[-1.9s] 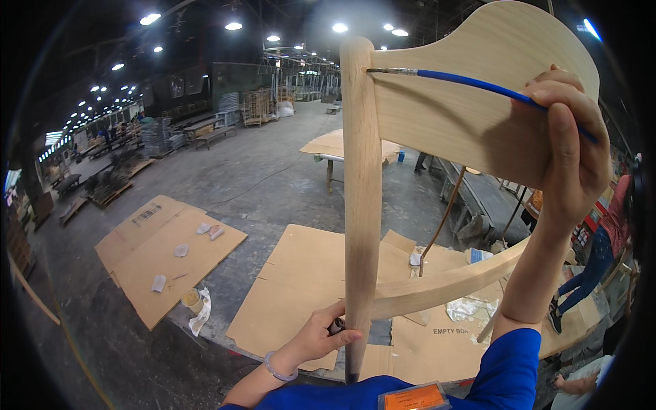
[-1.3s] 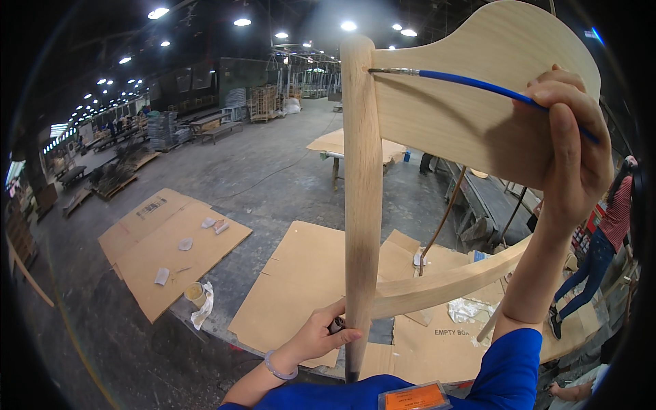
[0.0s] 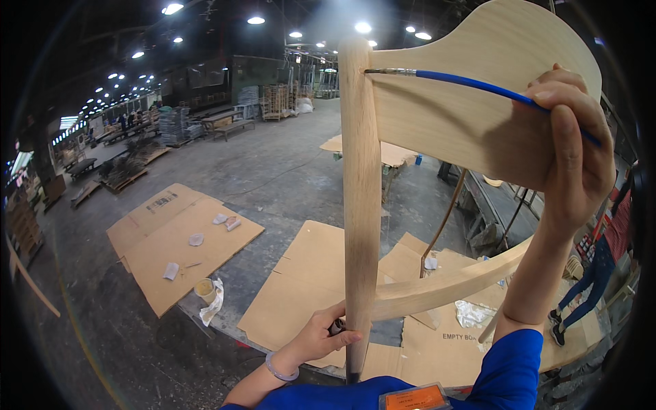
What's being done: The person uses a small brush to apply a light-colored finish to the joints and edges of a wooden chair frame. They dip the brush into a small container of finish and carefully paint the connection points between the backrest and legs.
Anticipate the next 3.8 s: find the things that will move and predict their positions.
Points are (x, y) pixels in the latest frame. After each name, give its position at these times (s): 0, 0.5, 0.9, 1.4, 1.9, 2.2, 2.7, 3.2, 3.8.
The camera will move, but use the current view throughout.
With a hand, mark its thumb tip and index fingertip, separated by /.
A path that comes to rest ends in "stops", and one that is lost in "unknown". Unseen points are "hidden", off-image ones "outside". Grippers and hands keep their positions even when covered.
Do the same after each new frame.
blue-handled paintbrush: (487, 87) (478, 83) (468, 75) (448, 67) (429, 62) (420, 60) (405, 57) (375, 51) (343, 43)
wooden chair back frame: (467, 138) (461, 136) (456, 133) (445, 128) (434, 125) (429, 123) (419, 121) (403, 118) (386, 113)
small folded piece of sandpaper: (336, 327) (331, 327) (327, 326) (321, 325) (314, 326) (310, 326) (304, 326) (293, 327) (282, 327)
left hand: (361, 335)/(363, 310) (357, 336)/(360, 307) (352, 335)/(356, 308) (347, 334)/(350, 309) (341, 336)/(342, 306) (336, 335)/(340, 309) (328, 335)/(332, 307) (317, 336)/(319, 304) (304, 337)/(306, 304)
right hand: (560, 113)/(538, 95) (553, 107)/(530, 88) (547, 103)/(522, 83) (533, 92)/(506, 70) (518, 80)/(489, 60) (509, 77)/(480, 58) (497, 69)/(467, 50) (469, 58)/(437, 39) (438, 45)/(408, 30)

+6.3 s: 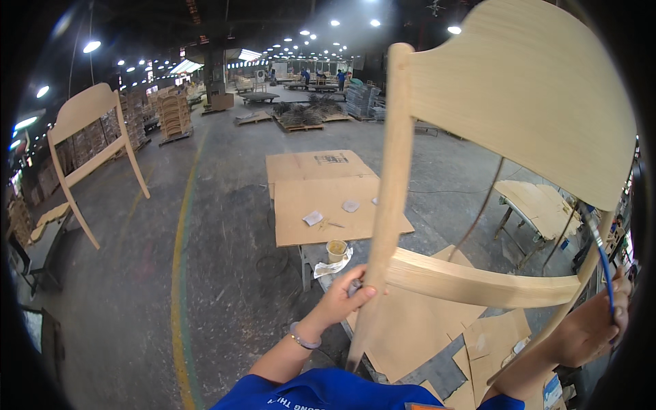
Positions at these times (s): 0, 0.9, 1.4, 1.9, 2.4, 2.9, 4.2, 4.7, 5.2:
blue-handled paintbrush: hidden (596, 308) (614, 274) (559, 307) (610, 225) (612, 201) (597, 177) (593, 170) (587, 165)
wooden chair back frame: (507, 133) (519, 119) (474, 106) (466, 98) (449, 104) (449, 104) (437, 99) (432, 97) (428, 97)
small folded piece of sandpaper: (355, 287) (425, 288) (467, 286) (453, 299) (461, 285) (465, 279) (459, 273) (456, 269) (452, 264)
left hand: (374, 288)/(380, 267) (499, 282)/(513, 266) (473, 282)/(478, 268) (459, 291)/(466, 278) (463, 278)/(469, 267) (466, 274)/(472, 261) (457, 266)/(466, 253) (454, 263)/(462, 250) (452, 258)/(459, 246)

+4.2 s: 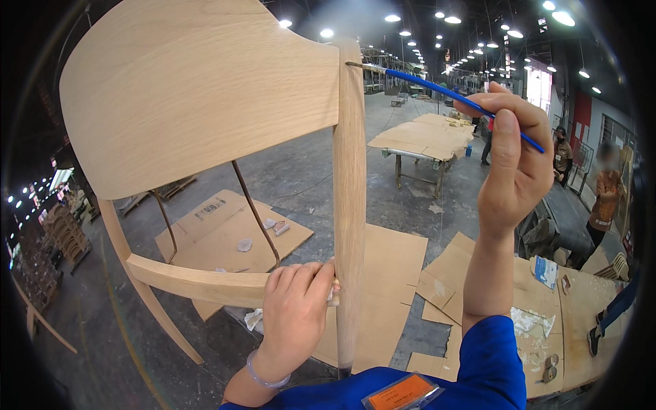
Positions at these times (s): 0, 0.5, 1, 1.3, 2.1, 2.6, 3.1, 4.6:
blue-handled paintbrush: (451, 94) (439, 89) (426, 89) (416, 89) (400, 85) (388, 83) (379, 84) (346, 77)
wooden chair back frame: (210, 133) (206, 134) (204, 136) (202, 136) (198, 136) (195, 137) (192, 138) (182, 138)
small folded piece of sandpaper: (333, 293) (328, 291) (322, 287) (317, 286) (311, 279) (305, 275) (301, 274) (284, 266)
left hand: (328, 286)/(329, 270) (323, 284)/(323, 268) (318, 281)/(318, 266) (314, 278)/(314, 263) (306, 272)/(306, 256) (300, 269)/(301, 253) (296, 268)/(297, 253) (286, 262)/(283, 248)
right hand: (507, 116)/(483, 95) (496, 109)/(473, 91) (472, 104)/(459, 91) (465, 103)/(449, 90) (450, 95)/(435, 83) (435, 91)/(420, 80) (423, 91)/(410, 80) (383, 75)/(371, 71)

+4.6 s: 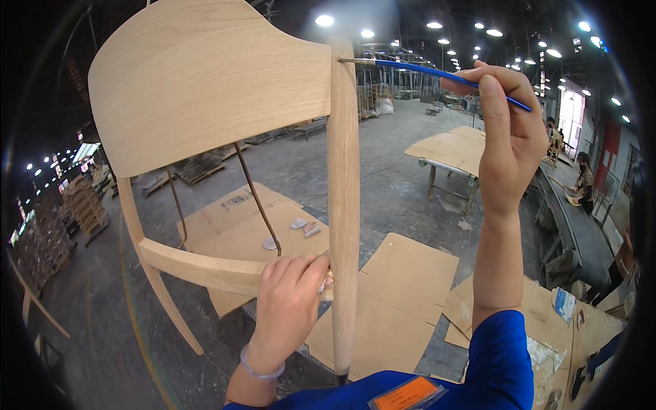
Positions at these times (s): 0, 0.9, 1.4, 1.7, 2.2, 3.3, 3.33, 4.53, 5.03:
blue-handled paintbrush: (439, 73) (423, 69) (416, 69) (410, 68) (429, 102) (319, 158) (318, 158) (317, 142) (315, 130)
wooden chair back frame: (217, 119) (212, 119) (210, 119) (208, 120) (206, 129) (191, 159) (192, 160) (194, 153) (189, 153)
small folded piece of sandpaper: (325, 282) (316, 278) (312, 275) (310, 273) (302, 258) (262, 261) (264, 261) (275, 251) (267, 248)
left hand: (327, 278)/(326, 262) (318, 273)/(318, 258) (316, 270)/(312, 257) (313, 268)/(308, 255) (302, 256)/(300, 242) (260, 258)/(263, 245) (261, 258)/(263, 244) (272, 247)/(271, 234) (264, 245)/(264, 233)
right hand: (484, 80)/(467, 73) (468, 74)/(448, 67) (457, 71)/(439, 65) (447, 68)/(431, 63) (482, 142)/(456, 116) (349, 179)/(341, 164) (343, 171)/(336, 158) (305, 128)/(307, 121) (282, 115)/(286, 117)

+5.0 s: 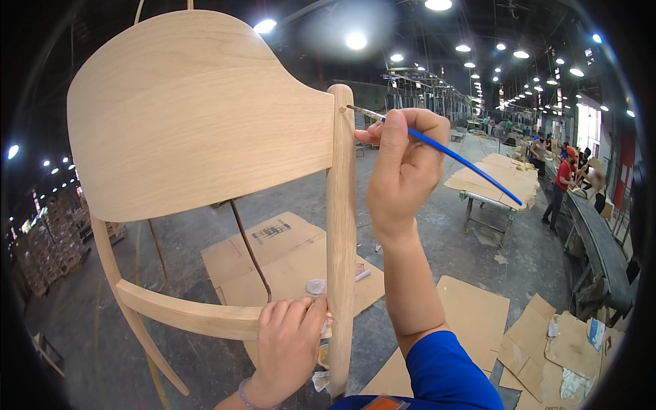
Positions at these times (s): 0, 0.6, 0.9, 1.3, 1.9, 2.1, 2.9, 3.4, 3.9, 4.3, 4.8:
blue-handled paintbrush: (439, 147) (422, 131) (415, 127) (409, 124) (401, 116) (398, 112) (385, 112) (373, 109) (367, 102) (360, 97) (350, 91)
wooden chair back frame: (205, 170) (201, 169) (199, 169) (197, 168) (193, 166) (191, 166) (187, 164) (182, 164) (180, 162) (177, 161) (171, 163)
small folded piece of sandpaper: (326, 324) (321, 318) (319, 317) (316, 315) (311, 312) (311, 310) (304, 306) (297, 303) (294, 301) (291, 300) (284, 297)
left hand: (321, 320)/(322, 303) (314, 315)/(316, 296) (312, 313)/(315, 293) (310, 312)/(312, 294) (306, 309)/(307, 289) (304, 308)/(306, 289) (301, 302)/(299, 287) (296, 299)/(294, 286) (291, 299)/(290, 285) (289, 298)/(288, 284) (282, 296)/(284, 281)
right hand: (382, 114)/(385, 119) (362, 107)/(364, 111) (356, 106)/(358, 111) (350, 104)/(352, 109) (342, 97)/(344, 102) (338, 95)/(342, 100) (325, 96)/(329, 103) (318, 95)/(322, 99) (310, 91)/(314, 97) (303, 89)/(307, 96) (298, 85)/(302, 91)

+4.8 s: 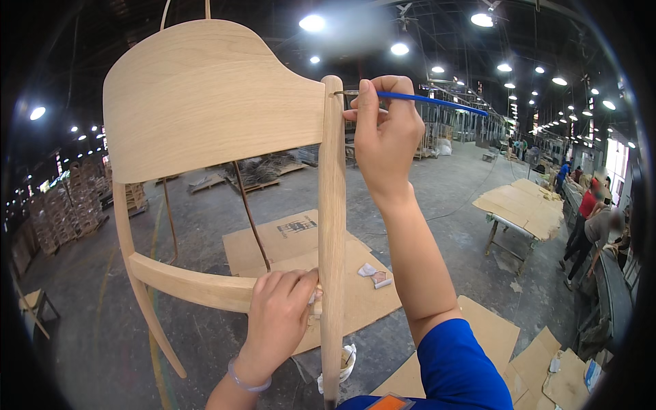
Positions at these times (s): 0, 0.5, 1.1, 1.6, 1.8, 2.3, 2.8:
blue-handled paintbrush: (414, 97) (411, 99) (401, 97) (434, 246) (413, 316) (386, 383) outside
wooden chair back frame: (216, 140) (215, 142) (211, 142) (212, 145) (213, 153) (227, 151) (227, 151)
small folded piece of sandpaper: (314, 295) (312, 293) (307, 290) (299, 281) (286, 289) (364, 394) outside
left hand: (312, 293)/(317, 278) (309, 292)/(314, 276) (305, 289)/(309, 273) (299, 281)/(301, 266) (289, 287)/(293, 273) (357, 382)/(370, 374) outside
right hand: (364, 82)/(366, 89) (357, 85)/(360, 93) (350, 85)/(353, 92) (399, 229)/(400, 232) (393, 313)/(395, 314) (375, 396)/(372, 395) outside

